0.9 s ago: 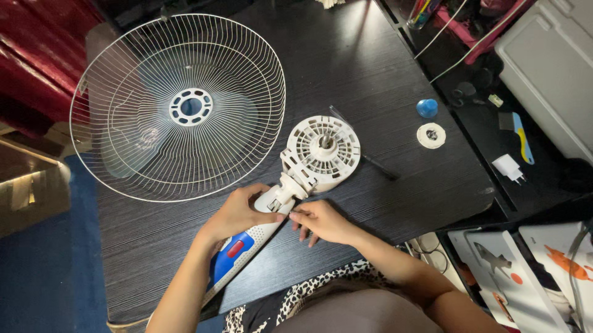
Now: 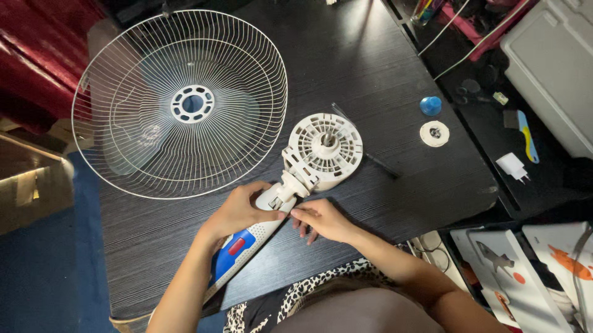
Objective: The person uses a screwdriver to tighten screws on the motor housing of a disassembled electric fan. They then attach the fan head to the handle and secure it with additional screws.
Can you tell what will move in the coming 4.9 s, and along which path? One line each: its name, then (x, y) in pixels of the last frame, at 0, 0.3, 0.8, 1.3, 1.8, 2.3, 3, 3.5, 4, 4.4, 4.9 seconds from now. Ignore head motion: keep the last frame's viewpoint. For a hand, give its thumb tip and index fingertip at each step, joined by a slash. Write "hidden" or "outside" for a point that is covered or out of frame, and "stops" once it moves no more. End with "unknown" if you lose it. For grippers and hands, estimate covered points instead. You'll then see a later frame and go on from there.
right hand: (294, 213)/(290, 218) (292, 216)/(299, 212) (294, 214)/(290, 220) (292, 217)/(298, 208) (293, 213)/(289, 217) (291, 219)/(299, 210) (293, 216)/(301, 214) (294, 214)/(290, 219) (296, 218)/(301, 215) (289, 225)/(295, 214) (295, 218)/(299, 216)

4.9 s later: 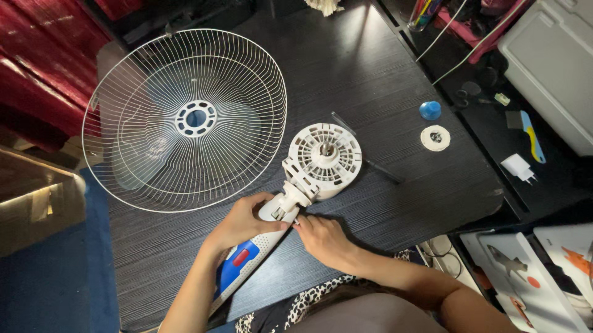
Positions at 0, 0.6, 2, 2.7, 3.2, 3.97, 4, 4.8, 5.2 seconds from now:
white and blue fan handle: (243, 259) (243, 258) (248, 259) (246, 261) (246, 258) (241, 266) (240, 267) (258, 302) (286, 289)
white fan motor housing: (323, 161) (323, 161) (323, 161) (323, 161) (323, 161) (325, 160) (324, 160) (321, 140) (321, 140)
small metal pivot bolt: (296, 222) (297, 221) (301, 224) (389, 180) (438, 136) (442, 140) stops
left hand: (285, 228)/(281, 204) (285, 228)/(281, 205) (287, 231)/(284, 207) (288, 233)/(283, 206) (288, 230)/(283, 206) (284, 232)/(274, 208) (283, 232)/(274, 209) (299, 252)/(290, 215) (326, 241)/(312, 206)
right hand: (298, 226)/(302, 224) (293, 236)/(296, 226) (299, 225)/(301, 230) (393, 192)/(393, 190) (437, 142)/(444, 132) (313, 202)/(327, 172) (313, 200)/(327, 171) (335, 180)/(359, 136) (381, 196)/(377, 183)

